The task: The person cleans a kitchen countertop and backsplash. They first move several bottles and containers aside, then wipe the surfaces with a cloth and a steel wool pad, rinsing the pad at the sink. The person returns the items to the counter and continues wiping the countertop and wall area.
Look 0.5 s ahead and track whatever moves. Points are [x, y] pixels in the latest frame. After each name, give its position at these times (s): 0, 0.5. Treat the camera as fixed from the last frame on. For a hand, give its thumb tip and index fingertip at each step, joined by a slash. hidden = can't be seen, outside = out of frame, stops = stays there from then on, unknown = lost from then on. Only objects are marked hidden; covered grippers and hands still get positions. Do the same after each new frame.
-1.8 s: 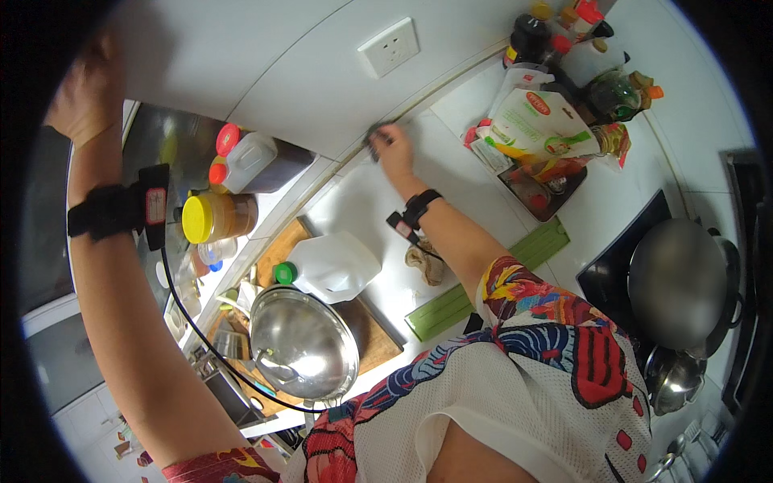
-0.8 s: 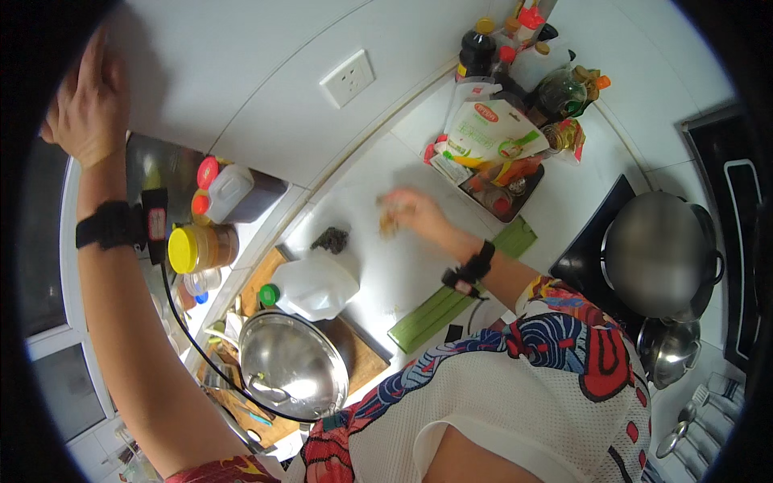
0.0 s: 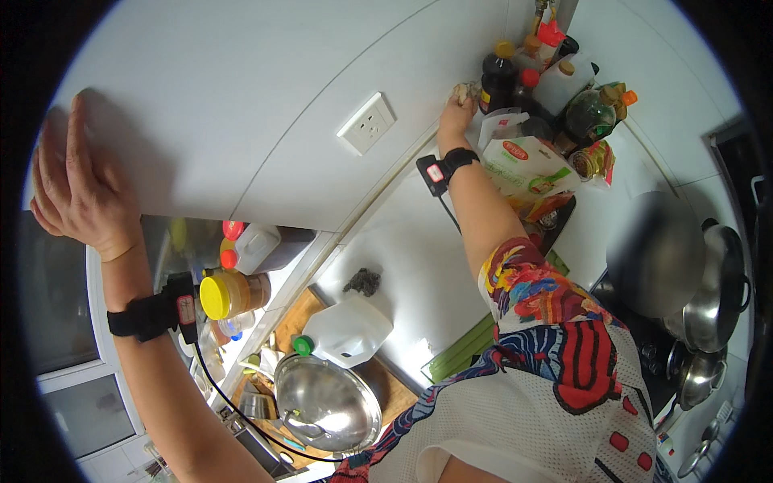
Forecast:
beige cloth: [464, 94] [382, 154]
right hand: [454, 95]/[466, 94] [382, 162]/[393, 138]

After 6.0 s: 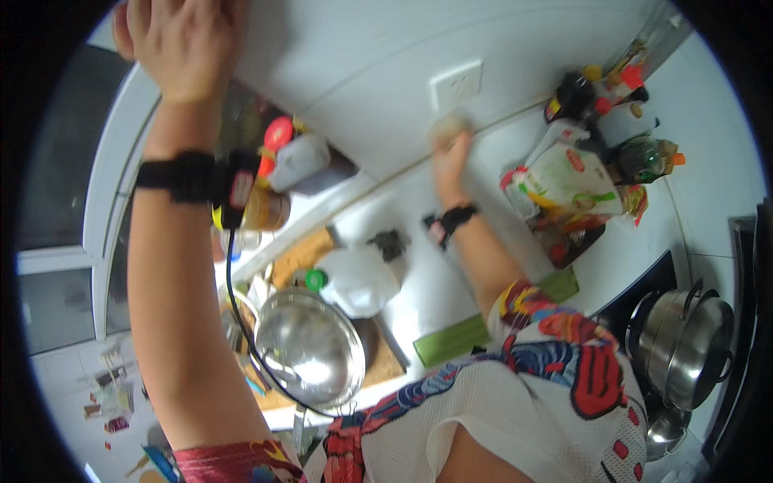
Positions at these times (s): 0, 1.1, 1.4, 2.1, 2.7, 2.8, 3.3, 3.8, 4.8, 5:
beige cloth: [448, 129] [402, 23] outside outside [336, 67] [368, 123] [416, 142] [412, 208] stops
metal tray of seasoning packets: [559, 202] [559, 202] [559, 202] [559, 202] [559, 202] [559, 202] [559, 202] [564, 207] [537, 152] [538, 151]
right hand: [435, 138]/[446, 127] [398, 48]/[386, 31] outside outside [355, 86]/[322, 75] [389, 132]/[361, 125] [410, 156]/[400, 143] [541, 224]/[542, 220] [561, 191]/[560, 187] [563, 192]/[560, 191]

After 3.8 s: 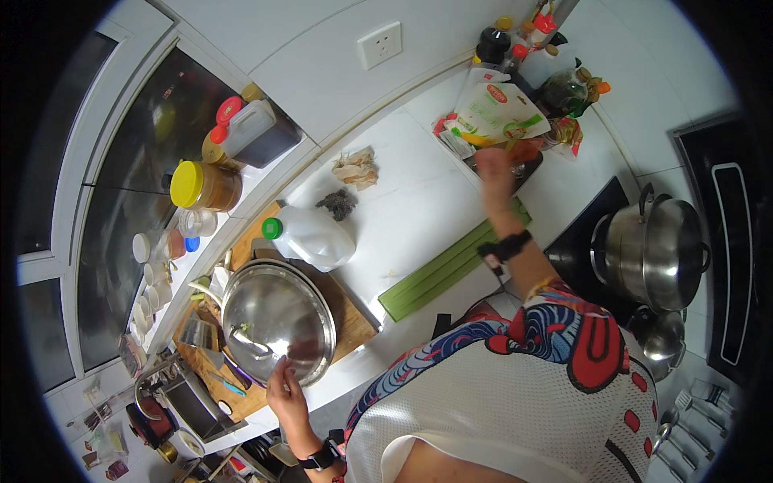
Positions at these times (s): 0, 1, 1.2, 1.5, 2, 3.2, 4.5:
beige cloth: [356, 168] [356, 168] [356, 168] [356, 168] [373, 198] [335, 167] [312, 191]
white plastic jug with green cap: [312, 237] [312, 237] [312, 237] [312, 237] [312, 237] [376, 303] [370, 335]
metal tray of seasoning packets: [493, 130] [466, 104] stops
left hand: [287, 371]/[283, 359] [290, 360]/[289, 350] [293, 361]/[292, 349] [298, 361]/[295, 348] [319, 280]/[297, 263] [376, 339]/[374, 328] [377, 373]/[374, 364]
right hand: [479, 162]/[479, 158] [496, 138]/[495, 136] [498, 139]/[496, 139] [429, 172]/[423, 164] [392, 193]/[378, 193] [336, 178]/[327, 173] [317, 183]/[305, 183]

